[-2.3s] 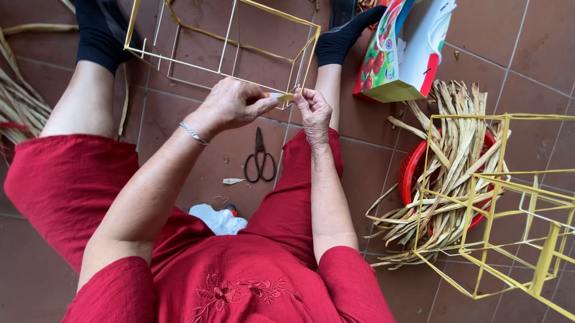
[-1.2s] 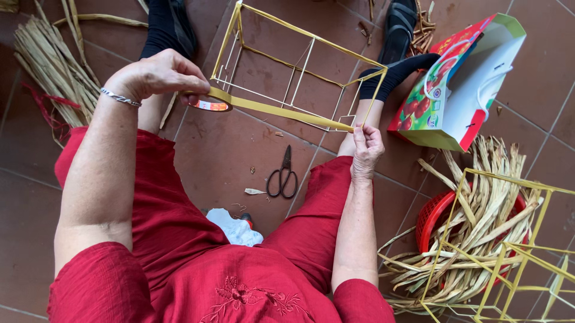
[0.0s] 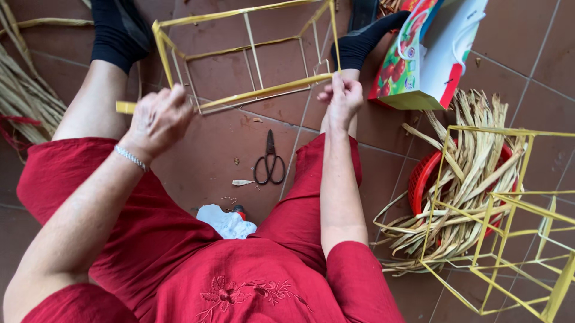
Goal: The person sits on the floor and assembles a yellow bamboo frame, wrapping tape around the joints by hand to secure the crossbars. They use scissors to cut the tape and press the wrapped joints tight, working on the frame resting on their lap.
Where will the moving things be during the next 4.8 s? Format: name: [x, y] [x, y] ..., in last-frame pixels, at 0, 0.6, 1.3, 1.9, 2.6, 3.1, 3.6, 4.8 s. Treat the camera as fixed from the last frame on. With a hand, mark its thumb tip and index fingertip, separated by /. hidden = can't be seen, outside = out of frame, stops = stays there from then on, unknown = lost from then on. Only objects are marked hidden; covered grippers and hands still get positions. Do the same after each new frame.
rectangular wire frame with yellow tape: [249, 54] [243, 72] [243, 71] [262, 46] [265, 37] [267, 40] [256, 60] [262, 62]
roll of yellow tape: [131, 108] [182, 152] [183, 147] [206, 129] [211, 119] [216, 118] [193, 140] [221, 151]
left hand: [191, 113]/[188, 110] [227, 160]/[224, 159] [231, 149]/[222, 154] [251, 129]/[247, 126] [260, 120]/[252, 114] [263, 118]/[258, 109] [246, 137]/[236, 134] [226, 146]/[229, 158]
right hand: [339, 68]/[340, 75] [317, 38]/[313, 49] [283, 77]/[296, 65] [302, 60]/[298, 63] [286, 72]/[280, 73] [280, 76]/[276, 77] [263, 100]/[250, 105] [246, 118]/[243, 128]

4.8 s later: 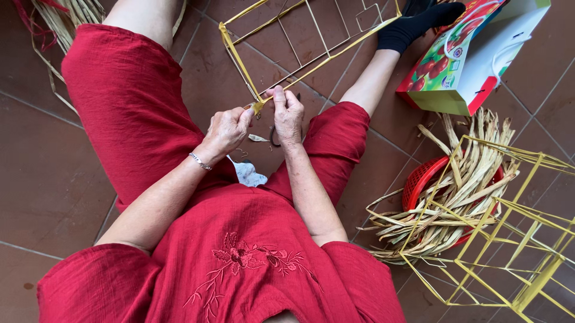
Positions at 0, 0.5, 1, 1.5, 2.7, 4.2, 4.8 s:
rectangular wire frame with yellow tape: [307, 38] [306, 29] outside [290, 1] [301, 7] [296, 12] [296, 11]
roll of yellow tape: [244, 113] [256, 92] [276, 55] [310, 64] [192, 29] [213, 81] [211, 79]
left hand: [250, 110]/[249, 122] [251, 101]/[244, 116] [252, 69]/[261, 76] [297, 49]/[298, 64] [224, 36]/[189, 17] [277, 100]/[273, 89] [276, 94]/[269, 84]
right hand: [276, 88]/[269, 97] [252, 96]/[258, 94] [337, 15]/[333, 16] [354, 64]/[345, 64] [353, 64]/[355, 62] [335, 48]/[339, 41] [281, 74]/[281, 64]

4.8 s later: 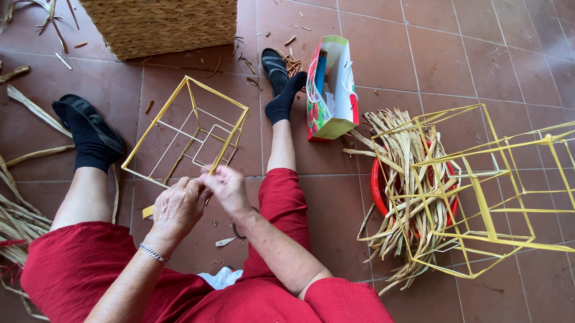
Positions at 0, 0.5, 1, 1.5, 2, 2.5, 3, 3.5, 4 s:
rectangular wire frame with yellow tape: [189, 135] [187, 134] [194, 125] [196, 124] [193, 124] stops
roll of yellow tape: [151, 212] [149, 216] [166, 208] [170, 211] [197, 196] [196, 195] [197, 200] [196, 193] [200, 194]
left hand: [208, 192]/[199, 189] [203, 191]/[196, 189] [208, 185]/[206, 180] [213, 186]/[207, 177] [201, 201]/[191, 190] [196, 196]/[196, 195] [199, 200]/[198, 204] [200, 190]/[199, 196] [205, 190]/[205, 196]
right hand: [205, 177]/[203, 170] [206, 173]/[202, 179] [217, 164]/[215, 172] [217, 166]/[215, 172] [216, 163]/[216, 169] [216, 168]/[213, 168] [213, 171]/[211, 172] [214, 166]/[212, 169] [204, 171]/[220, 148]

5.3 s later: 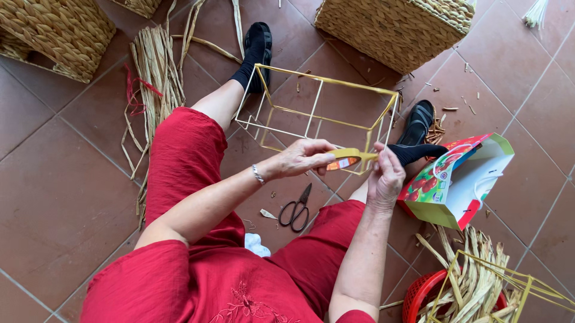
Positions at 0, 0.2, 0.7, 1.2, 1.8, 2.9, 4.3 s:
rectangular wire frame with yellow tape: [316, 117] [313, 125] [318, 136] [318, 138] stops
roll of yellow tape: [341, 159] [336, 168] [348, 178] [306, 174] [256, 173] [224, 150] [224, 174]
left hand: [330, 156]/[337, 157] [338, 157]/[340, 165] [347, 173]/[342, 180] [313, 169]/[305, 176] [260, 167]/[251, 173] [254, 165]/[256, 162] [266, 188]/[264, 182]
right hand: [383, 153]/[381, 145] [374, 164]/[370, 155] [372, 172]/[370, 167] [370, 175]/[371, 168] [374, 176]/[373, 170] [378, 175]/[378, 185] [349, 162]/[346, 160]

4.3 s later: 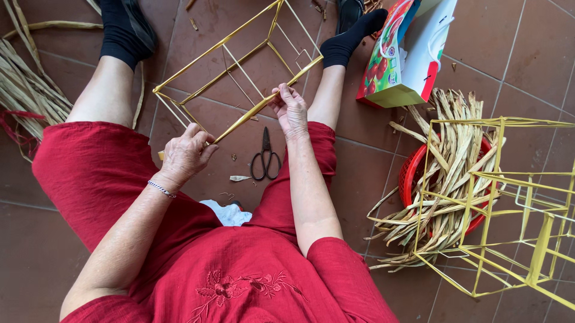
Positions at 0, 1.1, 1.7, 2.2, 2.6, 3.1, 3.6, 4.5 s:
roll of yellow tape: [164, 155] [158, 162] [166, 155] [176, 143] [176, 143] [174, 148] [174, 153] hidden
left hand: [217, 147]/[211, 143] [212, 150]/[203, 148] [217, 145]/[211, 145] [224, 133]/[218, 131] [224, 133]/[219, 131] [225, 136]/[219, 136] [224, 140]/[213, 142] [221, 138]/[218, 136]
right hand: [283, 76]/[280, 77] [297, 64]/[302, 60] [260, 96]/[262, 89] [262, 82]/[260, 74] [263, 82]/[259, 79] [262, 85]/[253, 85] [228, 120]/[225, 125] [232, 110]/[225, 114]

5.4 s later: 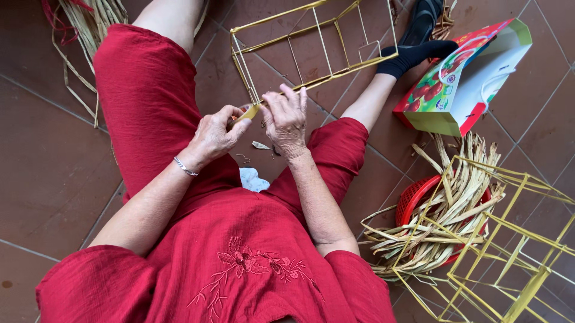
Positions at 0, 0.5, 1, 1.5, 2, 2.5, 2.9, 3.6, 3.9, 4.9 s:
rectangular wire frame with yellow tape: [313, 47] [315, 40] [293, 7] [294, 28] [301, 26] [306, 28] [311, 25] [304, 12] stops
roll of yellow tape: [239, 117] [246, 105] [314, 68] [286, 84] [206, 45] [204, 34] [206, 69] [235, 85] [241, 77] [238, 91]
left hand: [246, 124]/[239, 117] [254, 101]/[247, 114] [287, 57]/[298, 77] [283, 68]/[280, 79] [226, 44]/[205, 36] [232, 41]/[220, 14] [274, 85]/[263, 81] [286, 88]/[288, 85] [295, 80]/[293, 74] [295, 81]/[286, 74]
right hand: [264, 108]/[268, 97] [261, 89]/[263, 92] [361, 52]/[357, 51] [347, 82]/[346, 82] [350, 77]/[351, 77] [352, 80]/[353, 80] [383, 50]/[389, 51] [342, 48]/[364, 40] [326, 49]/[342, 36] [315, 63]/[312, 63]

